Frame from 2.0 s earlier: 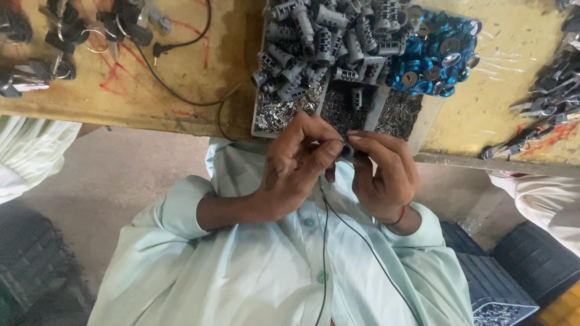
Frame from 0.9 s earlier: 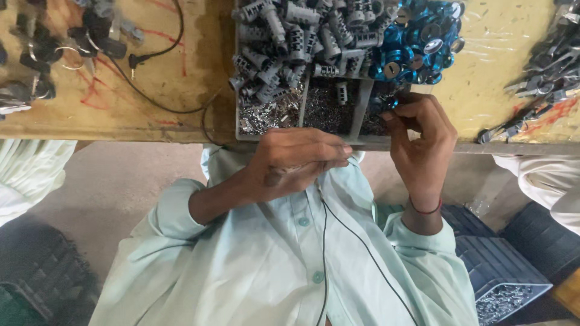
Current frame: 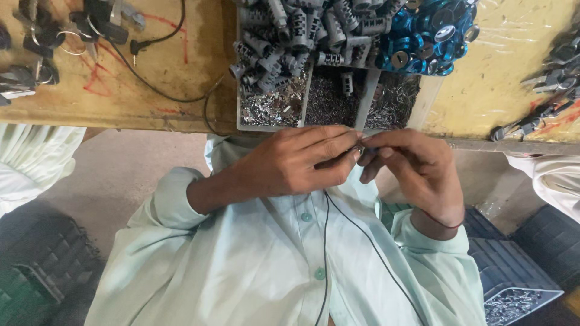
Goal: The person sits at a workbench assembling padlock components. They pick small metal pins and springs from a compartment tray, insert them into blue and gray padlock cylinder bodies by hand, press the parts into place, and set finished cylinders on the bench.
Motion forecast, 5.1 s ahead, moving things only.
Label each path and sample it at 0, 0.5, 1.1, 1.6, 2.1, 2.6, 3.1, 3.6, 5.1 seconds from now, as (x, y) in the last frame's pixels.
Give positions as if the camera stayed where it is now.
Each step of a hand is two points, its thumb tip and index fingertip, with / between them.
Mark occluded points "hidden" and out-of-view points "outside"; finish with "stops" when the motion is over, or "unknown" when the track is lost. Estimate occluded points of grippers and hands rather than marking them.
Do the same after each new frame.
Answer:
gray lock cylinder: (352, 152) (335, 155) (335, 153) (353, 152) (351, 162) (418, 134) (509, 96) stops
blue lock cap: (367, 154) (341, 158) (345, 157) (364, 153) (360, 165) (419, 140) (499, 107) stops
bunch of black-headed keys: hidden hidden (564, 77) (409, 177) (382, 163) (483, 113) (482, 125) stops
small metal shutter plate: hidden hidden hidden hidden hidden hidden hidden (289, 124) (341, 137)
left hand: (340, 163)/(347, 157) (345, 166)/(345, 148) (343, 160)/(356, 143) (362, 160)/(375, 138) (340, 177)/(348, 166) (285, 126)/(281, 117) (276, 126)/(275, 116) (290, 127)/(280, 118) (332, 141)/(335, 129)
right hand: (387, 151)/(379, 138) (350, 161)/(361, 143) (548, 92)/(556, 77) (444, 165)/(445, 158) (375, 172)/(372, 153) (491, 96)/(510, 76) (341, 117)/(345, 107) (337, 117)/(343, 112) (354, 132)/(363, 110)

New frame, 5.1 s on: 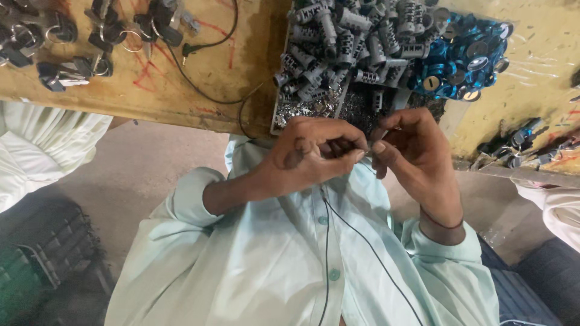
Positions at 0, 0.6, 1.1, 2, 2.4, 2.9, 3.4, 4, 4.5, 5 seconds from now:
gray lock cylinder: (377, 101) (377, 101) (377, 101) (377, 101) (377, 101) (377, 101) (384, 159) (375, 154) (372, 169) (373, 157)
small metal shutter plate: (366, 152) (365, 148) (379, 161) (381, 150) (385, 166) (366, 173) (374, 172) hidden hidden hidden
left hand: (358, 155)/(360, 144) (361, 152)/(364, 143) (369, 165)/(377, 157) (372, 154)/(376, 147) (371, 169)/(374, 160) (359, 177)/(363, 173) (370, 173)/(370, 170) (370, 169)/(367, 152) (370, 177)/(373, 169) (360, 166)/(373, 161)
right hand: (379, 148)/(390, 128) (425, 137)/(435, 133) (388, 167)/(398, 162) (392, 157)/(385, 158) (382, 178)/(405, 161) (366, 143)/(384, 130) (391, 162)/(387, 147) (384, 160)/(384, 143) (419, 127)/(425, 121) (406, 160)/(407, 144)

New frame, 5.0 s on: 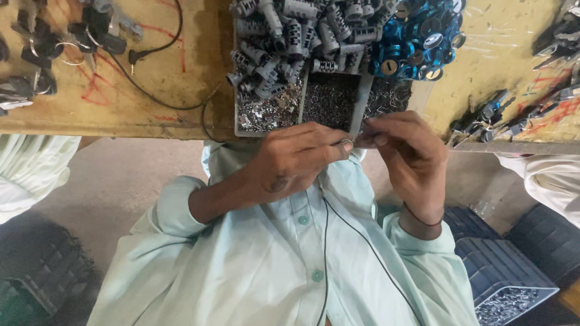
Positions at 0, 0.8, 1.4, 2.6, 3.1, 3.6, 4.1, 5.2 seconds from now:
gray lock cylinder: (343, 147) (338, 155) (337, 155) (355, 171) (463, 103) stops
blue lock cap: (367, 138) (341, 156) (343, 158) (366, 174) (472, 101) stops
bunch of black-headed keys: (471, 127) (471, 127) (471, 127) (387, 176) (479, 122) stops
small metal shutter plate: hidden hidden hidden hidden hidden (291, 123) (315, 135) (335, 133)
left hand: (333, 157)/(344, 151) (334, 169)/(339, 159) (339, 164)/(349, 144) (360, 188)/(376, 155) (263, 141)/(268, 124) (285, 134)/(288, 120) (311, 138)/(309, 127) (325, 138)/(330, 111)
right hand: (379, 145)/(378, 129) (347, 160)/(359, 146) (509, 134)/(516, 121) (372, 178)/(372, 143) (334, 123)/(341, 113) (329, 113)/(336, 105) (330, 123)/(333, 114) (341, 138)/(346, 130)

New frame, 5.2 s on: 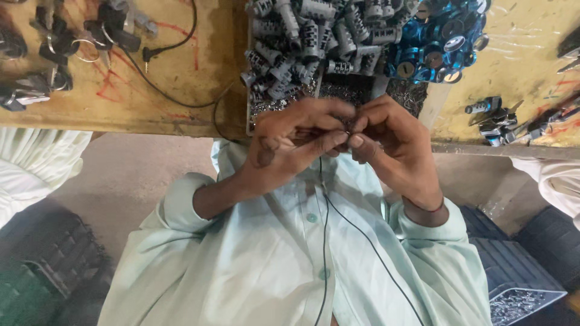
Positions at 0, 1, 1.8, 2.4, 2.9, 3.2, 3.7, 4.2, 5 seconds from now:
small metal shutter plate: (348, 133) (348, 145) (357, 148) (347, 154) (347, 155) (346, 154) (341, 151) (352, 166) (353, 155)
left hand: (338, 139)/(343, 112) (341, 146)/(342, 139) (348, 151)/(353, 144) (340, 163)/(346, 151) (337, 158)/(341, 149) (338, 156)/(347, 154) (331, 166)/(342, 146) (341, 167)/(346, 165) (346, 161)/(350, 152)
right hand: (353, 138)/(359, 130) (403, 122)/(413, 120) (358, 159)/(366, 154) (349, 159)/(357, 155) (348, 155)/(357, 151) (344, 160)/(356, 157) (348, 162)/(352, 155) (357, 167)/(368, 143) (408, 70)/(414, 62)

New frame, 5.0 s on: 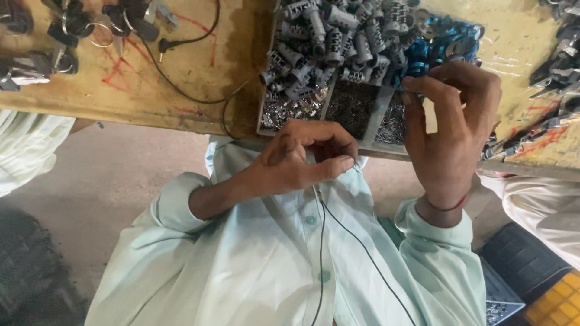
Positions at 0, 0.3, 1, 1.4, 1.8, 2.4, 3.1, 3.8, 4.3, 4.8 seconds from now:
gray lock cylinder: hidden (401, 68) (358, 163) (359, 164) (357, 161) (355, 160) (383, 130) (372, 133) (350, 137) (354, 147)
blue lock cap: hidden hidden hidden hidden hidden hidden hidden (425, 104) (369, 141) (361, 147)
left hand: (348, 167)/(350, 159) (351, 169)/(352, 162) (350, 166)/(342, 161) (351, 166)/(342, 161) (350, 165)/(337, 158) (346, 163)/(335, 159) (366, 152)/(376, 138) (365, 148)/(369, 135) (338, 152)/(354, 142) (341, 162)/(350, 157)
right hand: (408, 87)/(415, 80) (404, 79)/(422, 70) (362, 153)/(372, 147) (362, 159)/(368, 147) (363, 154)/(369, 151) (365, 154)/(372, 150) (399, 101)/(404, 94) (428, 110)/(425, 104) (373, 151)/(380, 131) (373, 151)/(369, 143)

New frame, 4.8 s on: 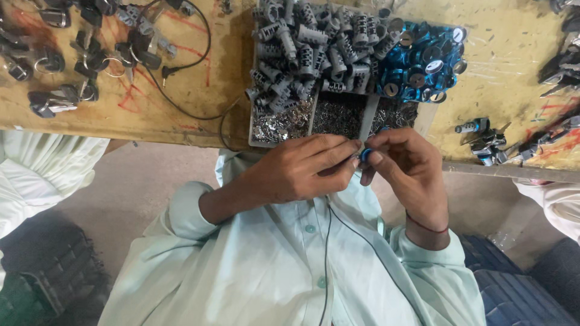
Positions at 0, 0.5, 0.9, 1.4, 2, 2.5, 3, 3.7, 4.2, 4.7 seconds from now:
gray lock cylinder: (354, 156) (341, 163) (330, 170) (348, 176) (352, 183) (356, 194) (504, 111) stops
blue lock cap: (366, 156) (348, 165) (340, 172) (358, 180) (361, 185) (368, 196) (497, 117) stops
bunch of black-headed keys: (488, 146) (488, 146) (494, 163) (542, 142) (396, 192) (388, 196) (482, 132) stops
small metal shutter plate: hidden hidden hidden hidden hidden hidden hidden (301, 134) (299, 143) (347, 146)
left hand: (339, 171)/(346, 166) (341, 179)/(347, 173) (343, 175)/(348, 159) (358, 185)/(369, 167) (356, 189)/(367, 170) (365, 204)/(363, 188) (280, 156)/(285, 138) (292, 147)/(296, 134) (295, 146)/(290, 139) (324, 152)/(338, 141)
right hand: (374, 159)/(369, 151) (358, 166)/(367, 155) (472, 145)/(482, 132) outside (404, 184)/(402, 172) (387, 196)/(384, 170) (356, 138)/(361, 130) (351, 142)/(351, 135) (357, 144)/(356, 141) (361, 147)/(363, 145)

